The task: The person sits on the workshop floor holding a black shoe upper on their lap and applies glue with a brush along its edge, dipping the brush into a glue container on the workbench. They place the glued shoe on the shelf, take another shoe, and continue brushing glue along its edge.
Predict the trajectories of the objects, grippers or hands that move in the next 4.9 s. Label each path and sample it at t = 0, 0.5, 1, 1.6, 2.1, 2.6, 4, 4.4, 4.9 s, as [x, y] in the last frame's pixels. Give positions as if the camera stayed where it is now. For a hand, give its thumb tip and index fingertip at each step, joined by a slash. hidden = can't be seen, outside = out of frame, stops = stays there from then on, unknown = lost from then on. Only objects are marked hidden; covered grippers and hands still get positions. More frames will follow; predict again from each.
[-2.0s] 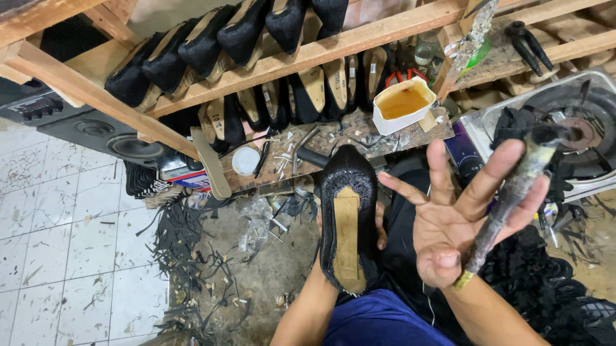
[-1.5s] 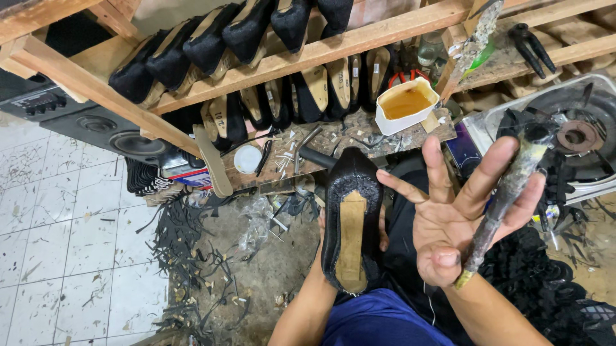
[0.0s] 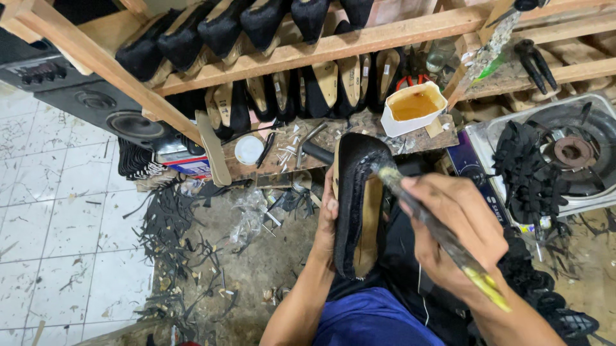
glue brush with yellow-tipped handle: [438, 234] [388, 272] [410, 167] [447, 174] [472, 180] [506, 147] [464, 190] [468, 196] [470, 193]
black shoe on wooden last: [361, 207] [343, 186] [354, 196] [342, 194] [367, 193] [453, 227] outside stops
left hand: [336, 205]/[347, 162] [317, 164]/[348, 166] [327, 167]/[364, 169] [324, 167]/[360, 163] [330, 180]/[365, 168] [381, 262]/[375, 214] [424, 7]/[390, 0] [423, 6]/[384, 3] [422, 2]/outside
right hand: [407, 206]/[406, 184] [377, 257]/[360, 238] [387, 188]/[383, 186] [539, 187]/[563, 152] [429, 170]/[489, 147] [478, 152]/[484, 121] [442, 189]/[490, 172] [449, 193]/[497, 180] [450, 188]/[498, 176]

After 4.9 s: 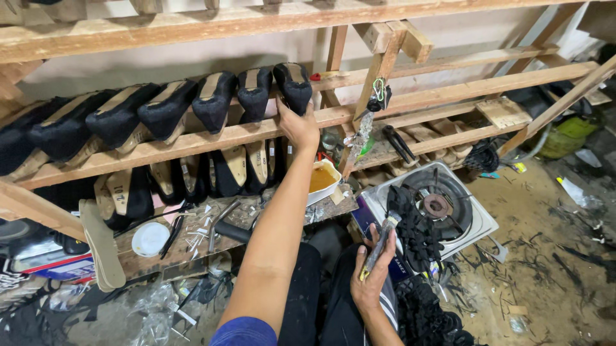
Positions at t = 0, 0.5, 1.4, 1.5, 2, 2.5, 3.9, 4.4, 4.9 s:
glue brush with yellow-tipped handle: [378, 248] [385, 243] [382, 242] [381, 242] [382, 241] [382, 241] [394, 199] [341, 252] [325, 250]
left hand: [310, 99]/[276, 92] [316, 94]/[279, 89] [315, 99]/[280, 92] [316, 100]/[278, 91] [319, 98]/[276, 88] [325, 136]/[285, 118] [300, 282]/[286, 265] [258, 198]/[243, 173] [232, 160]/[211, 148]
right hand: [362, 246]/[395, 230] [369, 244]/[402, 226] [366, 243]/[397, 224] [365, 243]/[397, 224] [365, 241]/[397, 224] [365, 242]/[398, 225] [379, 200]/[407, 184] [328, 258]/[353, 232] [315, 257]/[336, 231]

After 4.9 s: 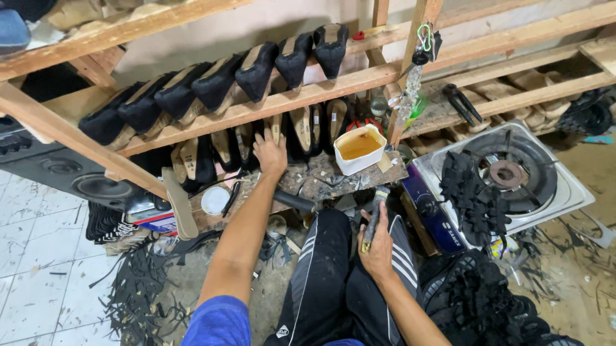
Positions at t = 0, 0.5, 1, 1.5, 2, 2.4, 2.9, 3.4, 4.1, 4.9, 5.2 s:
glue brush with yellow-tipped handle: [373, 220] [374, 246] [392, 276] [448, 192] [403, 123] [385, 132] [399, 140] [418, 223] [403, 248] [401, 296] [395, 314]
black shoe on wooden last: [272, 137] [299, 251] [297, 256] [300, 230] [317, 290] [318, 292] [316, 273] [302, 245] [302, 250] [298, 245] [297, 245]
left hand: [284, 132]/[265, 122] [265, 252]/[277, 246] [292, 242]/[323, 211] [286, 233]/[327, 217] [305, 278]/[321, 263] [307, 277]/[326, 266] [305, 264]/[319, 246] [296, 250]/[310, 212] [300, 261]/[310, 213] [296, 255]/[309, 207] [294, 256]/[309, 207]
right hand: [364, 227]/[386, 202] [348, 259]/[382, 227] [338, 296]/[416, 253] [430, 189]/[423, 186] [389, 140]/[399, 138] [381, 149]/[389, 146] [389, 146]/[400, 144] [368, 219]/[373, 206] [361, 232]/[362, 215] [362, 263]/[358, 247] [359, 287]/[357, 260]

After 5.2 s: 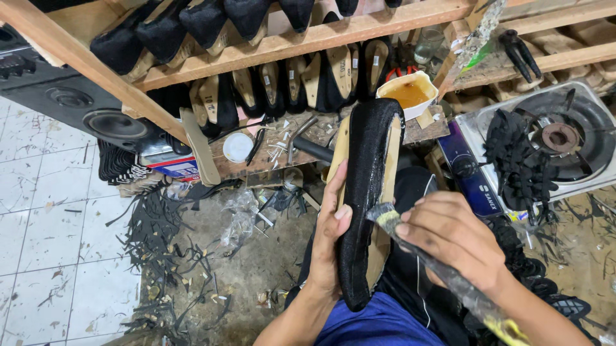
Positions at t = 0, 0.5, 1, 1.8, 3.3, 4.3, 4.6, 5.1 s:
glue brush with yellow-tipped handle: [450, 277] [447, 275] [424, 304] [434, 70] [462, 171] [460, 248] [449, 267] [449, 290]
black shoe on wooden last: [369, 203] [370, 202] [367, 200] [344, 218] [363, 193] [364, 191] [367, 194] [371, 196]
left hand: [343, 213]/[349, 161] [347, 212]/[352, 161] [345, 208]/[346, 162] [311, 219]/[325, 185] [348, 214]/[344, 160] [345, 207]/[343, 155] [343, 200]/[348, 156] [344, 194]/[355, 157]
right hand: [409, 247]/[411, 221] [403, 240]/[404, 222] [405, 273]/[386, 255] [416, 92]/[431, 91] [408, 184]/[408, 171] [400, 232]/[403, 217] [399, 233]/[403, 221] [398, 252]/[395, 232]

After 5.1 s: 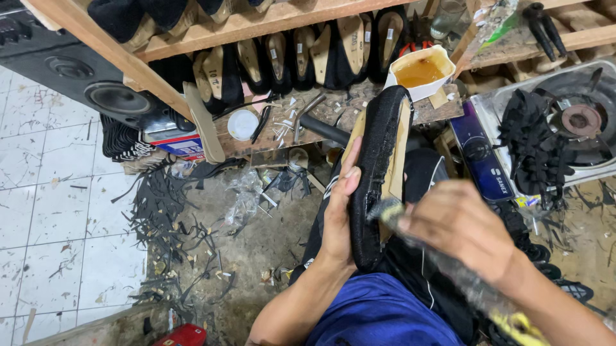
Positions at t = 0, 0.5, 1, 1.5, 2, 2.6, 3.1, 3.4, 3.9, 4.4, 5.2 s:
glue brush with yellow-tipped handle: [457, 272] [441, 289] [442, 301] [453, 223] [486, 170] [511, 132] [569, 116] [453, 121] [470, 78] [434, 67] [493, 174]
black shoe on wooden last: [379, 177] [385, 180] [382, 181] [387, 179] [387, 180] [388, 188] [391, 198] [394, 196] [335, 185] [342, 188] [374, 164]
left hand: [352, 174]/[363, 137] [356, 169]/[375, 136] [353, 165]/[373, 139] [358, 173]/[374, 139] [354, 195]/[369, 141] [349, 203]/[374, 144] [341, 186]/[390, 150] [410, 273]/[396, 179] [355, 202]/[331, 175] [359, 211]/[321, 170] [404, 189]/[353, 161]
right hand: [406, 234]/[404, 213] [402, 254]/[403, 237] [401, 260]/[398, 248] [408, 237]/[400, 223] [426, 190]/[425, 176] [454, 154]/[453, 145] [526, 108]/[514, 108] [458, 124]/[439, 128] [437, 84]/[438, 81] [426, 85]/[436, 80] [433, 173]/[439, 162]

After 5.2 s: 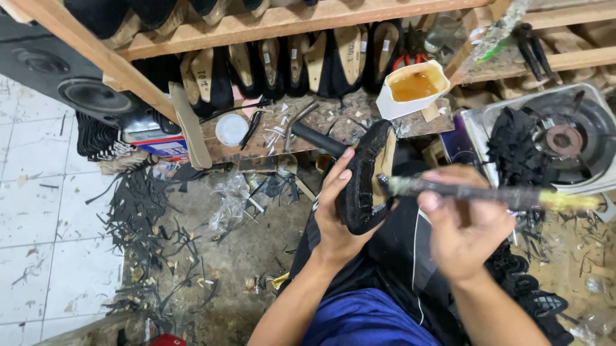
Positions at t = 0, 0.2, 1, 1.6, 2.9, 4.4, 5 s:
glue brush with yellow-tipped handle: [486, 194] [467, 234] [500, 220] [503, 260] [496, 290] [494, 266] [503, 246]
black shoe on wooden last: [368, 178] [376, 178] [376, 188] [378, 192] [385, 200] [400, 236] [383, 240]
left hand: [396, 203]/[348, 175] [395, 203]/[355, 178] [401, 216]/[362, 182] [402, 222]/[365, 179] [404, 233]/[370, 177] [405, 267]/[394, 184] [387, 253]/[372, 177]
right hand: [427, 190]/[433, 179] [413, 210]/[423, 194] [426, 215]/[430, 200] [427, 230]/[429, 218] [418, 247]/[425, 233] [426, 222]/[430, 205] [435, 210]/[439, 199]

